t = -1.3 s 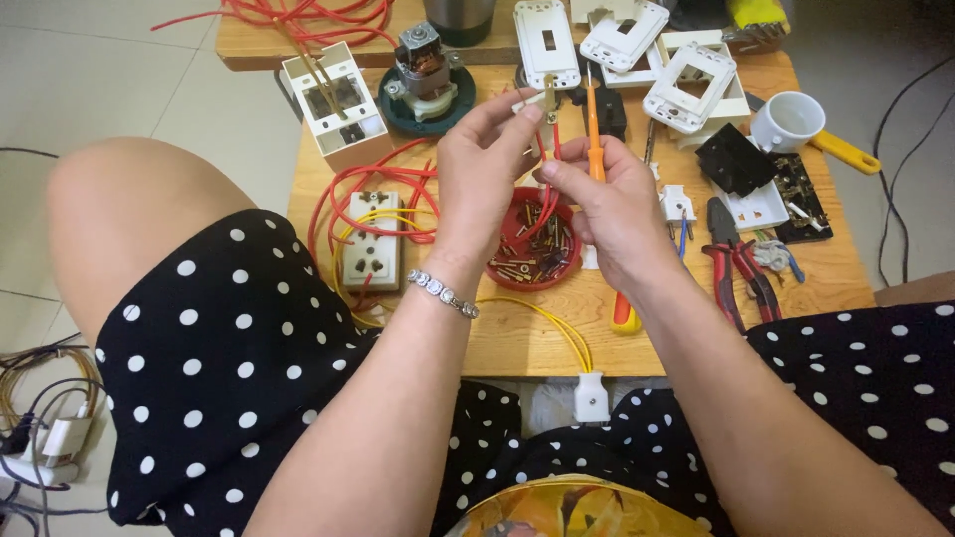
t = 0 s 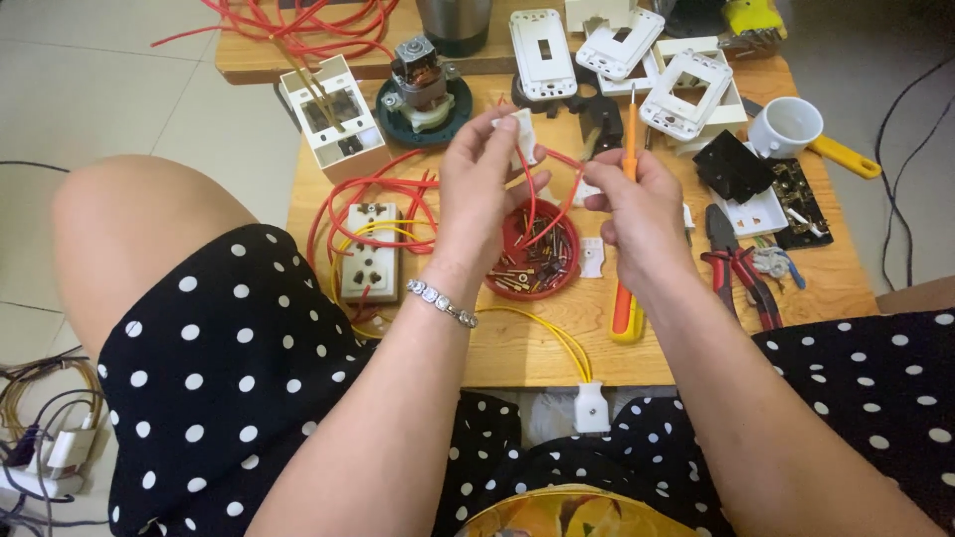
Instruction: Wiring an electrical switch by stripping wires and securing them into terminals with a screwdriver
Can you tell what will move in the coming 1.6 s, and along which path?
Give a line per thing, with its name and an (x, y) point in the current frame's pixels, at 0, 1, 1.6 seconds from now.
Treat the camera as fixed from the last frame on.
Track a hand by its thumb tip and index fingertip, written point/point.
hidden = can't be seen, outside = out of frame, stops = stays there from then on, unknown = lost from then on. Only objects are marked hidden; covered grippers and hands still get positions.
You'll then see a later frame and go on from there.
orange screwdriver: (631, 143) (652, 86) (645, 89)
small white plug with brass prongs: (519, 134) (586, 151) (586, 150)
red two-core wire: (534, 224) (442, 237) (442, 237)
left hand: (507, 115)/(512, 111) (592, 173)/(595, 137) (593, 168)/(596, 143)
right hand: (588, 168)/(597, 160) (622, 126)/(619, 114) (615, 130)/(612, 119)

